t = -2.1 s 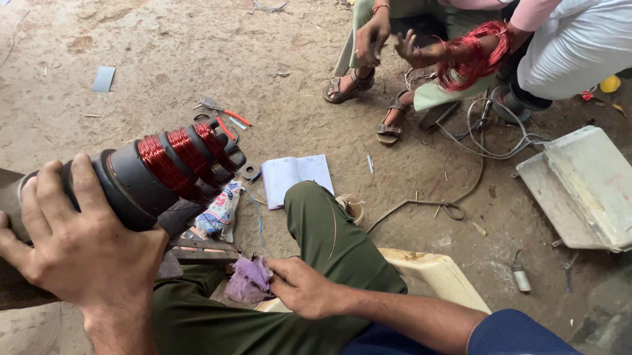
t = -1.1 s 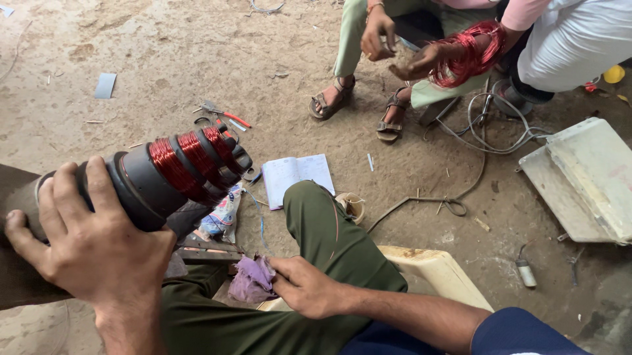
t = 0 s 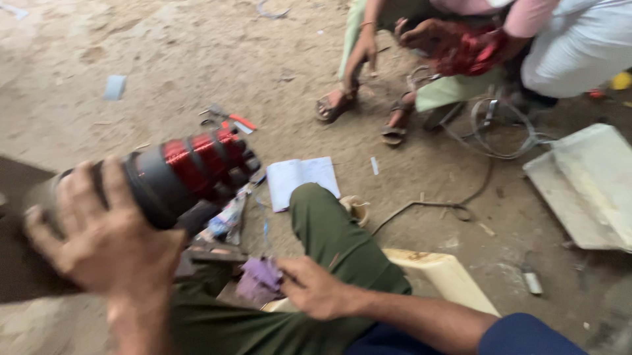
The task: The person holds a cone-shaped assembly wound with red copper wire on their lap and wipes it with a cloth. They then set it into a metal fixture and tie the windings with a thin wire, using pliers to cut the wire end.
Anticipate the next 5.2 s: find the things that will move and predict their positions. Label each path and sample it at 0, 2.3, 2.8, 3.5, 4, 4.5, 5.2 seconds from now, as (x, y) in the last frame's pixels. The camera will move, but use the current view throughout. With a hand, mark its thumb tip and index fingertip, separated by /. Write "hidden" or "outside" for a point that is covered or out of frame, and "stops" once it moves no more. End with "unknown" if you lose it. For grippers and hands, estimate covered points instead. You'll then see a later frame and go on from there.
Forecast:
stepped cone winding former with red copper wire: (184, 176) (204, 188) (233, 198) (220, 209) (223, 190) (208, 178) (210, 194)
purple cloth: (259, 279) (259, 231) (221, 91) (203, 102) (214, 103) (285, 245) (228, 259)
left hand: (169, 207)/(119, 169) (159, 205)/(158, 170) (196, 211)/(190, 182) (182, 219)/(157, 192) (180, 198)/(150, 169) (167, 193)/(137, 164) (183, 224)/(154, 182)
right hand: (283, 281)/(276, 282) (264, 231)/(256, 229) (237, 111)/(220, 112) (235, 118)/(217, 116) (265, 119)/(242, 130) (312, 221)/(298, 229) (281, 238)/(270, 234)

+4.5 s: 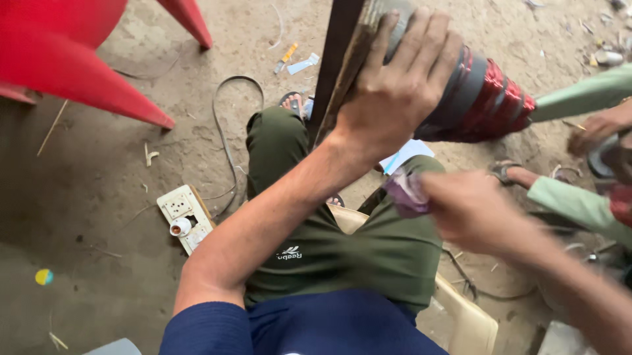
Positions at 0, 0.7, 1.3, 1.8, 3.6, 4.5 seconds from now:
stepped cone winding former with red copper wire: (474, 99) (445, 108) (419, 104) (480, 120) (472, 130) (467, 115)
purple cloth: (406, 192) (404, 166) (350, 189) hidden (480, 40) hidden
left hand: (427, 75)/(447, 32) (398, 107)/(437, 59) (371, 129)/(414, 74) (431, 94)/(458, 52) (420, 112)/(442, 70) (411, 91)/(436, 47)
right hand: (445, 200)/(432, 194) (447, 192)/(453, 183) (364, 205)/(361, 185) (417, 104)/(416, 106) (510, 48)/(493, 43) (384, 170)/(370, 162)

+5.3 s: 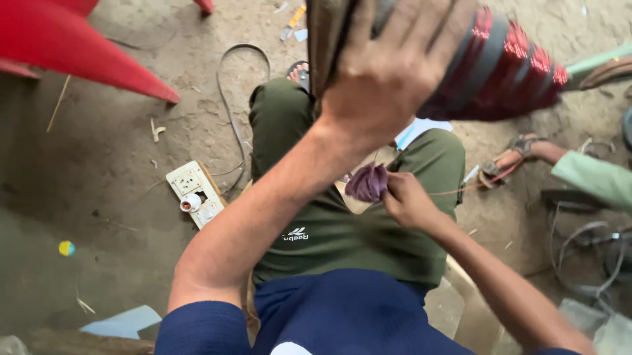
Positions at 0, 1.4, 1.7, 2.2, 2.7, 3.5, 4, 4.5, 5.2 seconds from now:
stepped cone winding former with red copper wire: (489, 69) (491, 69) (489, 104) (484, 77) (485, 82) (477, 63) (480, 85) (476, 88) (485, 69)
purple cloth: (367, 183) (400, 180) outside (476, 159) (374, 176) (389, 186) (432, 98) outside (437, 102)
left hand: (422, 49)/outside (427, 47)/outside (432, 82)/(459, 34) (423, 59)/(451, 8) (430, 63)/(456, 11) (414, 44)/outside (423, 67)/(452, 13) (414, 70)/(451, 15) (424, 46)/outside
right hand: (383, 188)/(375, 183) (418, 191)/(412, 188) (519, 28)/(498, 13) (516, 174)/(503, 165) (383, 177)/(366, 170) (408, 195)/(402, 193) (407, 106)/(393, 100) (526, 24)/(508, 17) (586, 25)/(556, 13)

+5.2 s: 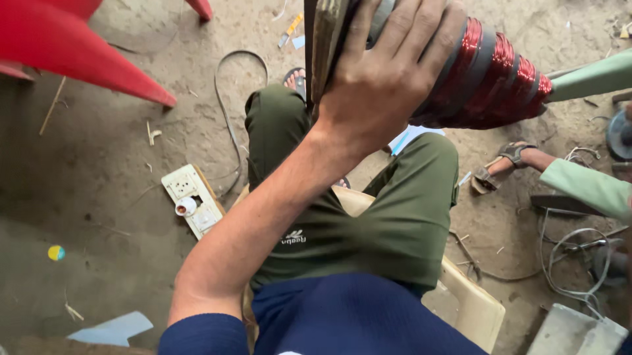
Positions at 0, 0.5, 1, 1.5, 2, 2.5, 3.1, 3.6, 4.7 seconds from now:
stepped cone winding former with red copper wire: (479, 77) (481, 68) (477, 86) (470, 102) (467, 98) (471, 74) (475, 88) (482, 99) (422, 31)
purple cloth: (432, 109) (404, 176) (435, 93) (469, 5) (507, 80) (377, 195) (372, 172) (461, 11) (338, 162)
left hand: (420, 54)/(448, 5) (420, 46)/outside (420, 66)/(445, 19) (414, 83)/(440, 37) (420, 78)/(454, 28) (409, 57)/(444, 3) (416, 68)/(448, 20) (421, 83)/(454, 31) (396, 59)/outside
right hand: (573, 37)/(545, 26) (426, 184)/(413, 184) (386, 133)/(382, 131) (474, 42)/(467, 37) (537, 93)/(528, 88) (390, 198)/(383, 198) (378, 158)/(370, 156) (457, 49)/(446, 37) (353, 178)/(345, 167)

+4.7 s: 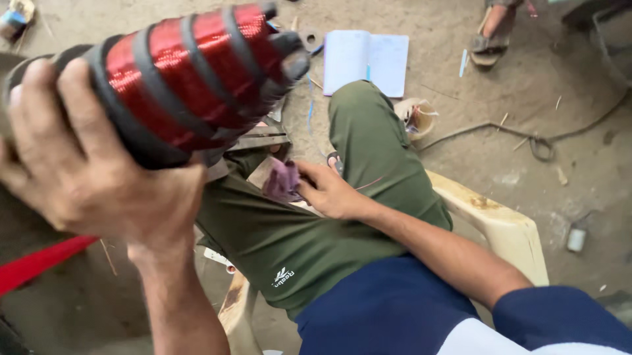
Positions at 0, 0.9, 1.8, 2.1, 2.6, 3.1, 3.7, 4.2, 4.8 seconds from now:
stepped cone winding former with red copper wire: (173, 89) (279, 77) (245, 99) (219, 66) (227, 122) (230, 115) (208, 88) (203, 83) (222, 122)
purple cloth: (281, 180) outside outside (321, 166) (288, 101) outside outside (310, 172) (278, 87)
left hand: (181, 126)/(89, 78) (221, 90)/(182, 27) (194, 111)/(149, 58) (157, 80)/(111, 21) (182, 132)/(135, 82) (181, 123)/(133, 71) (165, 108)/(114, 48) (160, 109)/(108, 45) (182, 139)/(132, 88)
right hand: (304, 184)/(292, 179) outside outside (344, 156)/(332, 158) (286, 36)/(264, 39) outside/(232, 8) (308, 15)/(281, 27) (325, 157)/(316, 159) (274, 92)/(261, 92)

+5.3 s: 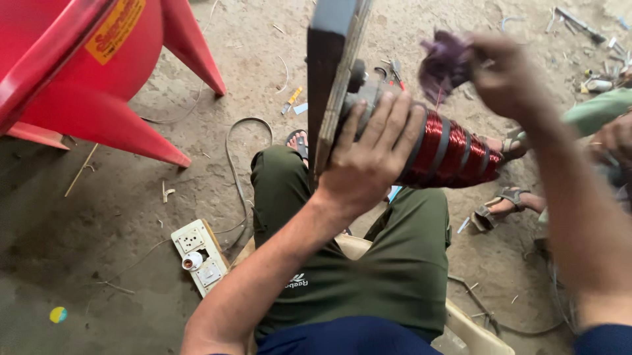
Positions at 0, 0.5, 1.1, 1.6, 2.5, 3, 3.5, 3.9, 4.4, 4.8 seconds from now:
stepped cone winding former with red copper wire: (440, 150) (437, 124) (422, 111) (405, 126) (538, 95) (495, 176) (389, 191) (377, 219) (389, 220) (369, 213)
purple cloth: (444, 65) (428, 182) (384, 162) (362, 169) (434, 192) (508, 215) (440, 228) (447, 266) (487, 251) (468, 239)
left hand: (398, 139)/(415, 102) (385, 118)/(409, 78) (371, 105)/(393, 58) (377, 142)/(402, 71) (480, 118)/(540, 23) (480, 204)/(493, 148) (382, 216)/(351, 167) (356, 233)/(317, 180) (312, 198)/(326, 177) (342, 205)/(354, 199)
right hand: (458, 83)/(460, 88) (459, 185)/(457, 183) (386, 147)/(380, 149) (366, 161)/(356, 162) (462, 147)/(451, 142) (487, 233)/(492, 210) (430, 245)/(429, 235) (433, 263)/(429, 265) (466, 254)/(460, 267) (472, 254)/(464, 250)

